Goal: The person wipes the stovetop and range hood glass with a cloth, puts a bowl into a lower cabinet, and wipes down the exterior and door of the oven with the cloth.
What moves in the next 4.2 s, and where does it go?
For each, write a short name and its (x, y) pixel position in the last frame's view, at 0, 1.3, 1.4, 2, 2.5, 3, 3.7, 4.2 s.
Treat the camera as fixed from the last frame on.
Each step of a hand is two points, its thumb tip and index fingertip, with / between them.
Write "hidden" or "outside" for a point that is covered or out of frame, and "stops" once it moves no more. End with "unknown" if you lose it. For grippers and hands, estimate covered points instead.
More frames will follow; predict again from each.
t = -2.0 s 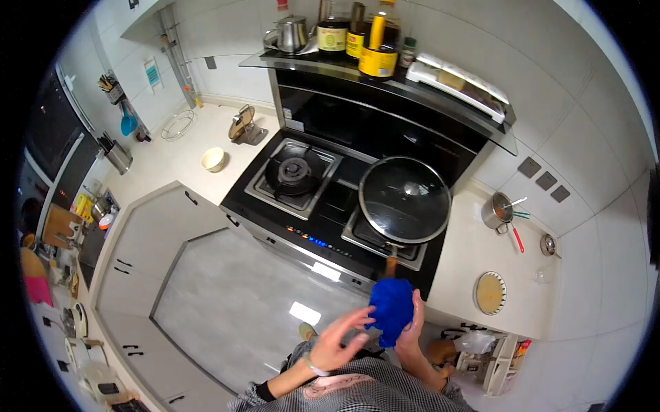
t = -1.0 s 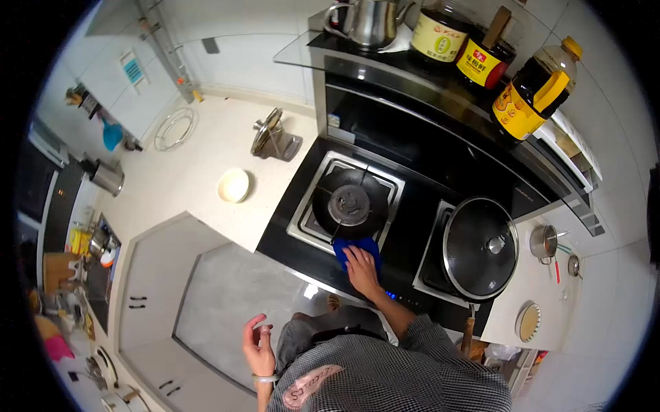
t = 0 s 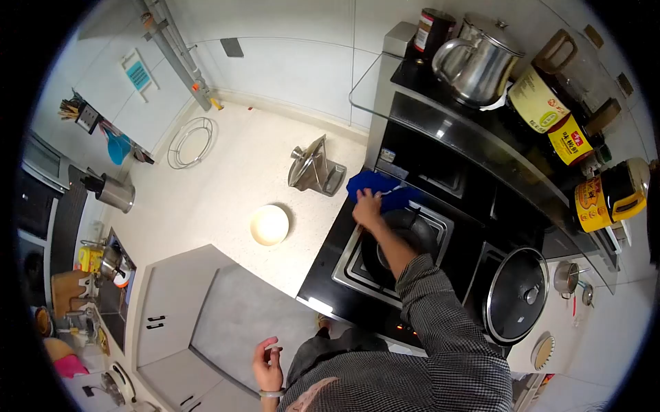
blue cleaning cloth: (377, 190) (345, 267) (346, 263) (328, 241) (370, 220) (392, 174) (496, 182) (532, 218)
left hand: (274, 348)/(274, 342) (342, 291)/(350, 280) (345, 281)/(353, 271) (343, 260)/(338, 243) (356, 236)/(371, 223) (379, 178)/(396, 180) (474, 188)/(498, 191) (519, 219)/(537, 222)
right hand: (356, 207)/(358, 191) (401, 348)/(395, 342) (399, 348)/(394, 342) (408, 356)/(404, 350) (408, 353)/(403, 348) (409, 354)/(404, 346) (416, 358)/(412, 350) (426, 363)/(423, 355)

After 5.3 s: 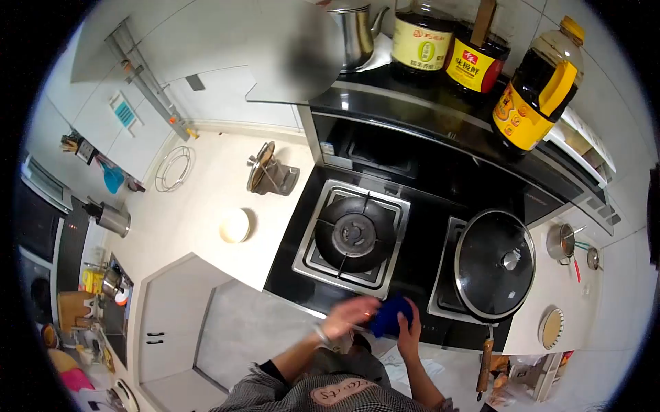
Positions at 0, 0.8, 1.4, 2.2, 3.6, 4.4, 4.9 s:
blue cleaning cloth: (391, 316) (505, 341) (519, 357) (488, 405) (487, 387) (486, 310) (500, 358)
small cream bowl: (235, 225) (231, 259) (408, 405) (496, 395) (504, 380) (502, 310) (506, 330)
pale cabinet door with black handle: hidden hidden hidden (510, 353) (473, 373) (455, 368) (473, 369)
left hand: (366, 316)/(375, 303) (236, 272)/(237, 263) outside/(403, 407) (488, 395)/(486, 388) (471, 398)/(473, 396) (448, 407)/(446, 407) (470, 404)/(467, 403)
right hand: (399, 315)/(405, 299) (489, 350)/(498, 339) (511, 369)/(513, 363) (492, 395)/(486, 394) (497, 382)/(495, 378) (500, 303)/(498, 298) (511, 355)/(509, 352)

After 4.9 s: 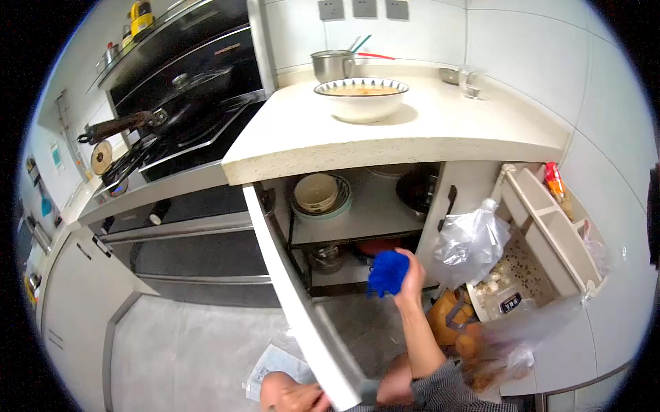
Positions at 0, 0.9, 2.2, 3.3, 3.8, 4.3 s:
blue cleaning cloth: (388, 273) (441, 288) (138, 188) (84, 220) (96, 219) (163, 220)
pale cabinet door with black handle: (301, 304) (345, 231) (308, 238) stops
left hand: (329, 395)/(323, 395) (420, 235)/(417, 230) (159, 196)/(150, 175) (86, 219)/(81, 212) (103, 224)/(98, 212) (174, 216)/(162, 208)
right hand: (407, 253)/(397, 250) (471, 286)/(459, 272) (200, 199)/(198, 196) (184, 171)/(187, 157) (168, 177)/(173, 167) (172, 178)/(169, 173)

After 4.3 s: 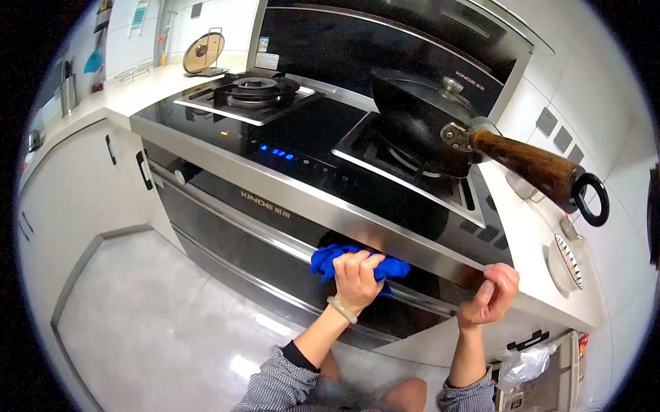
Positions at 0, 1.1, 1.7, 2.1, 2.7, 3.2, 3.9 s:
blue cleaning cloth: (359, 265) (339, 286) (357, 272) (343, 265) (404, 314) (368, 290) (475, 327)
left hand: (378, 268)/(378, 256) (367, 271)/(347, 264) (372, 277)/(386, 275) (351, 280)/(359, 279) (358, 282)/(350, 262) (343, 285)/(344, 267) (360, 294)/(363, 282)
right hand: (488, 281)/(489, 273) (486, 282)/(486, 274) (473, 323)/(477, 315) (450, 341)/(450, 336) (392, 303)/(405, 282) (368, 298)/(367, 284) (465, 328)/(485, 324)

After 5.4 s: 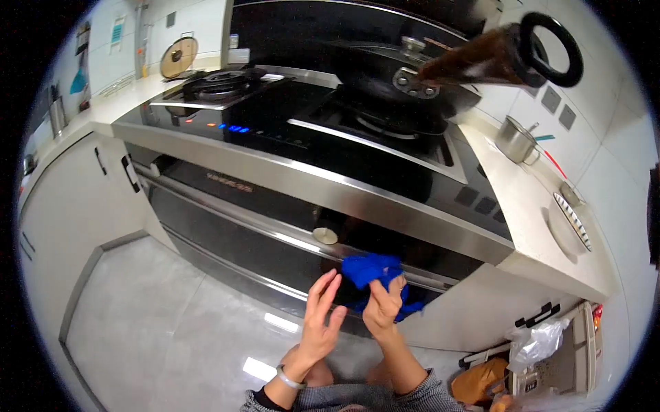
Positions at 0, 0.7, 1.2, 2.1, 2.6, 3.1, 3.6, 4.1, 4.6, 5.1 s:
blue cleaning cloth: (375, 278) (295, 216) (239, 205) (131, 166) (151, 190) (129, 162) (162, 193) (252, 215) (289, 237) (408, 254)
left hand: (345, 306)/(339, 279) (295, 227)/(294, 215) (248, 208)/(246, 190) (125, 152)/(124, 150) (145, 168)/(146, 161) (136, 149)/(137, 145) (188, 202)/(185, 189) (283, 221)/(277, 215) (317, 242)/(312, 226) (428, 268)/(436, 256)
right hand: (368, 287)/(364, 273) (375, 315)/(374, 293) (423, 247)/(418, 220) (310, 159)/(313, 142) (295, 164)/(315, 147) (285, 161)/(310, 153) (291, 162)/(312, 152) (310, 164)/(312, 150) (380, 271)/(372, 236) (474, 313)/(462, 303)

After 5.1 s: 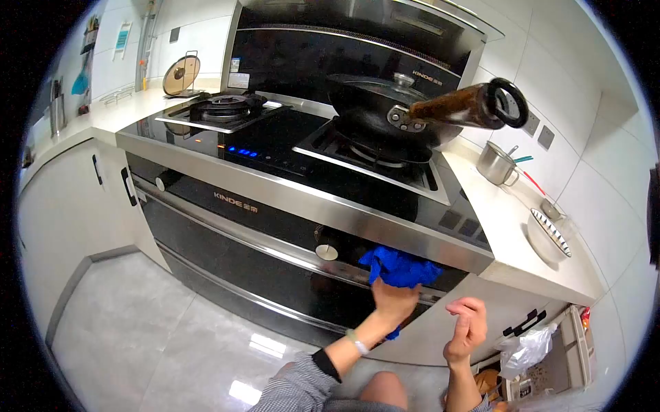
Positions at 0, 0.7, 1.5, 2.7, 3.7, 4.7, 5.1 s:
blue cleaning cloth: (398, 270) (276, 263) (327, 304) (251, 285) hidden (201, 247) (284, 299)
black glass oven door with steel handle: (258, 263) (254, 263) (239, 285) (244, 287) hidden (241, 294) (241, 292)
left hand: (416, 282)/(424, 271) (293, 267)/(283, 249) (325, 296)/(327, 274) (265, 263)/(261, 250) unknown
right hand: (461, 315)/(450, 308) (417, 300)/(413, 291) (427, 325)/(409, 314) (426, 319)/(403, 315) unknown

